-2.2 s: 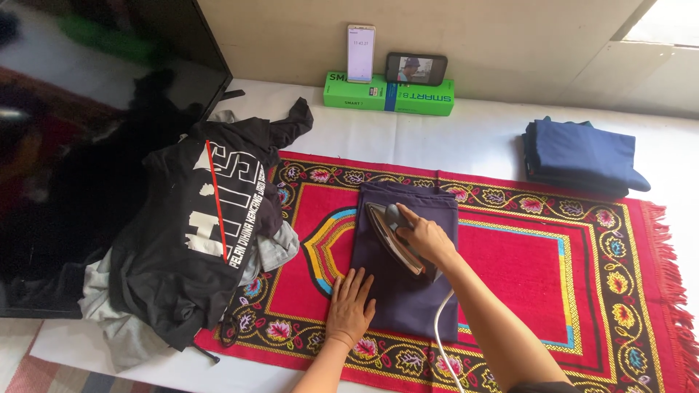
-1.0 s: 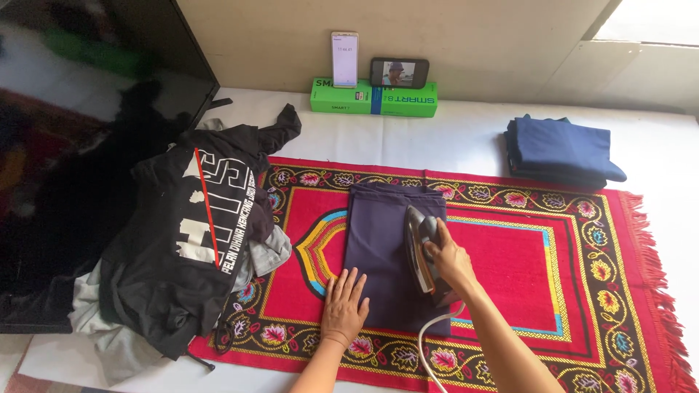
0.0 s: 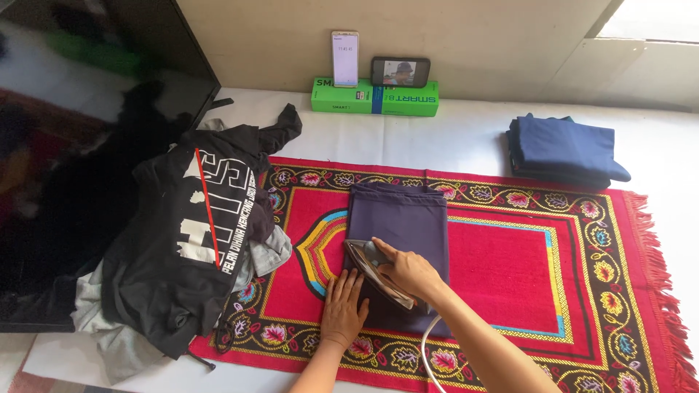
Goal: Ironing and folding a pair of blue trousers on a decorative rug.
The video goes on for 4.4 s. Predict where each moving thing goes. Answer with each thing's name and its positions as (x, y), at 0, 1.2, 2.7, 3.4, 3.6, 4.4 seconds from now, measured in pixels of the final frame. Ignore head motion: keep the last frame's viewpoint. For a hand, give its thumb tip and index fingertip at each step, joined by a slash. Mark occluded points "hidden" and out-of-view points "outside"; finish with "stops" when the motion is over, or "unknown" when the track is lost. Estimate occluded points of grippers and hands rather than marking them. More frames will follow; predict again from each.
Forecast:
grey electric iron: (382, 273) (381, 266) (393, 247) (419, 254) (420, 256) (431, 237)
left hand: (367, 299)/(360, 273) (366, 298)/(359, 272) (366, 297)/(359, 271) (367, 255)/(367, 239) (383, 230)/(379, 210) (380, 220)/(375, 199)
right hand: (381, 266)/(377, 233) (383, 255)/(381, 224) (391, 236)/(396, 207) (421, 252)/(424, 238) (421, 255)/(420, 242) (433, 235)/(437, 224)

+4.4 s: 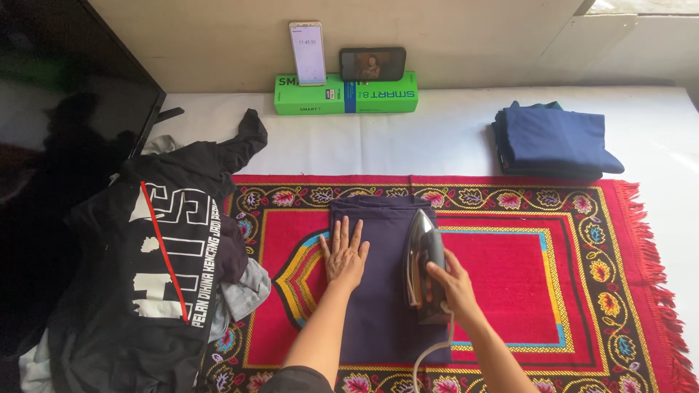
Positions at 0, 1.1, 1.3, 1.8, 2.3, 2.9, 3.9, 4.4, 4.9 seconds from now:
grey electric iron: (426, 265) (423, 256) (432, 262) (457, 280) (408, 320) (442, 333) (400, 345) (393, 360) (405, 381)
left hand: (367, 244)/(359, 220) (364, 244)/(359, 221) (364, 245)/(359, 222) (350, 268)/(341, 243) (359, 321)/(342, 295) (356, 331)/(342, 305) (340, 365)/(332, 369) (337, 364)/(330, 368) (325, 363)/(324, 351)
right hand: (429, 265)/(431, 248) (424, 251)/(426, 238) (434, 256)/(436, 243) (463, 275)/(465, 261) (412, 328)/(415, 298) (445, 333)/(446, 306) (401, 337)/(395, 313) (394, 360)/(386, 334) (410, 392)/(395, 370)

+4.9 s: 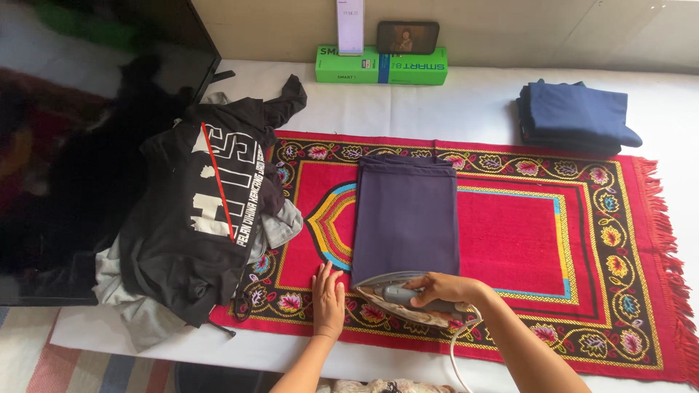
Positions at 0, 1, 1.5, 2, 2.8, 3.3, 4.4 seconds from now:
grey electric iron: (410, 298) (579, 262) (623, 227) (623, 247) (632, 249) stops
left hand: (340, 282)/(340, 274) (395, 264)/(392, 241) (396, 270)/(392, 243) (396, 269)/(393, 243) (385, 268)/(384, 247) (359, 254)/(349, 243) (360, 239)/(354, 230)
right hand: (413, 304)/(402, 293) (586, 274)/(589, 259) (621, 240)/(647, 231) (616, 257)/(638, 254) (614, 290)/(647, 294) (486, 257)/(487, 250) (452, 232)/(455, 230)

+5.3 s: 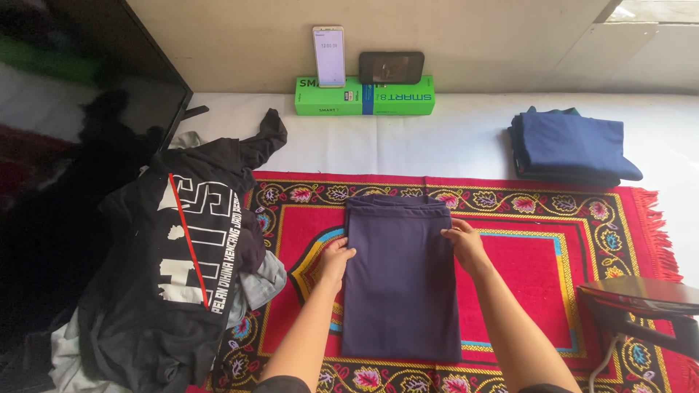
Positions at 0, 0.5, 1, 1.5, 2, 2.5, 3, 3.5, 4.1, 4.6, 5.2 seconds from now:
left hand: (355, 250)/(349, 237) (353, 228)/(348, 216) (364, 228)/(360, 208) (378, 250)/(371, 225) (360, 267)/(350, 242) (385, 308)/(375, 279) (366, 325)/(367, 298) (376, 366)/(379, 346) (376, 352)/(374, 346) (368, 360)/(372, 343) (339, 355)/(347, 348)
right hand: (443, 230)/(443, 218) (441, 216)/(440, 204) (435, 217)/(434, 201) (401, 254)/(403, 227) (422, 279)/(431, 249) (403, 310)/(412, 278) (425, 324)/(434, 293) (425, 344)/(422, 324) (412, 377)/(408, 335) (450, 355)/(437, 328) (473, 349)/(466, 335)

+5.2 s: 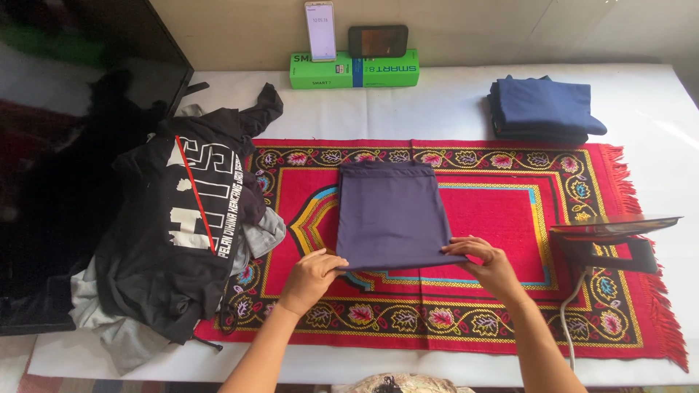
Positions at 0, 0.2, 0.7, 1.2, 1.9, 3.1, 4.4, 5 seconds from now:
navy blue trousers: (393, 218) (397, 256) stops
left hand: (336, 269)/(343, 263) (335, 301)/(341, 295) (350, 239)/(349, 231) (351, 252)/(341, 230) (385, 262)/(379, 234) (364, 258)/(360, 232) (388, 246)/(383, 220) (378, 251)/(369, 224)
right hand: (453, 261)/(447, 249) (465, 295)/(455, 285) (443, 233)/(441, 235) (440, 233)/(449, 224) (399, 258)/(410, 228) (404, 244)/(416, 218) (414, 243)/(428, 217) (413, 243)/(428, 217)

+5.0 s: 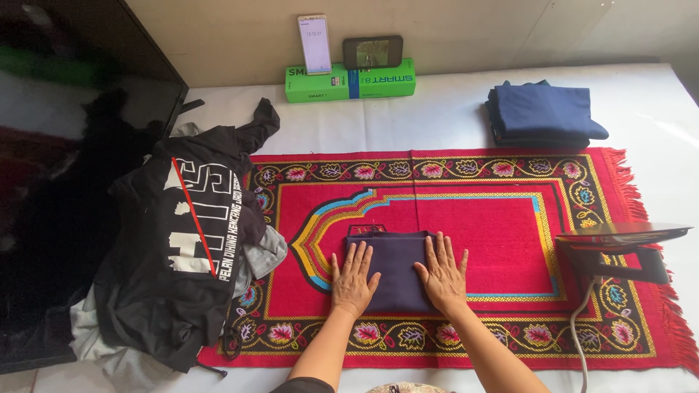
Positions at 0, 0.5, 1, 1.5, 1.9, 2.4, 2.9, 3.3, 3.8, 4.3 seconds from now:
navy blue trousers: (396, 272) (396, 272) (396, 272) (396, 272) (396, 272) (401, 275) (412, 276) (422, 273) (483, 217) (562, 69)
left hand: (379, 273)/(369, 246) (369, 273)/(359, 247) (362, 275)/(353, 250) (355, 283)/(339, 266) (357, 291)/(341, 288) (362, 288)/(349, 285) (379, 294)/(382, 288) (376, 286)/(378, 285) (363, 252)/(353, 235) (373, 247)/(363, 225)
right hand: (415, 263)/(429, 236) (416, 268)/(432, 239) (422, 272)/(440, 243) (450, 279)/(462, 262) (443, 296)/(459, 302) (449, 296)/(448, 296) (447, 282)/(436, 275) (438, 276)/(433, 273) (498, 218)/(494, 216) (579, 68)/(571, 63)

